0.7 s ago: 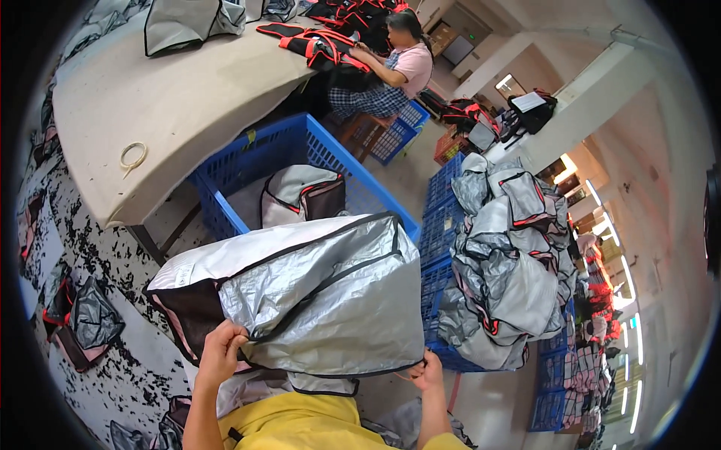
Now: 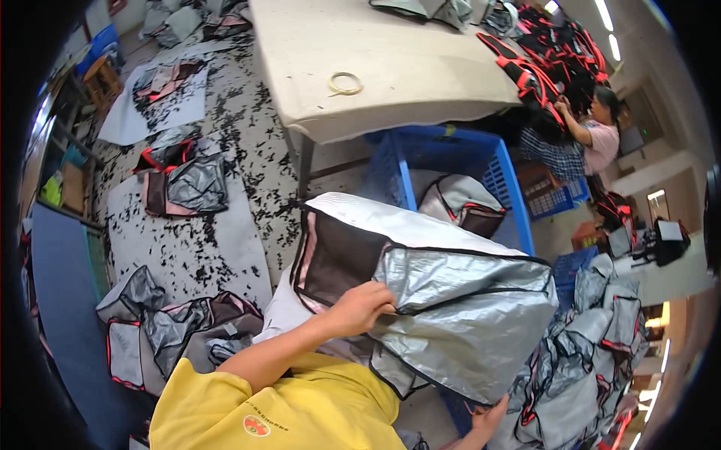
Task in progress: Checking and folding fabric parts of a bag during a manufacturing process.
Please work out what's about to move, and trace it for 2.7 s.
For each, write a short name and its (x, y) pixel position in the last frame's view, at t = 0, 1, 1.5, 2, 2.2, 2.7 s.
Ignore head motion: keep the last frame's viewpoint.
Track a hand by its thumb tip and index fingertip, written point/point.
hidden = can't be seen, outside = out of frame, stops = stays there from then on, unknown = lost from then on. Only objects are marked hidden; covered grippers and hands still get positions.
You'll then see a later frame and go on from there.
silver and white fabric bag with black trim: (428, 287) (416, 293) (441, 317) (446, 316) (446, 313) (499, 316)
left hand: (391, 309)/(389, 305) (371, 356)/(373, 348) (352, 371)/(352, 367) (386, 361)/(373, 361) (417, 302)/(412, 345) (512, 365)/(492, 380)
right hand: (507, 389)/(497, 393) (547, 314)/(539, 323) (519, 394)/(515, 398) (512, 394)/(507, 397) (505, 389)/(502, 393) outside/(553, 439)

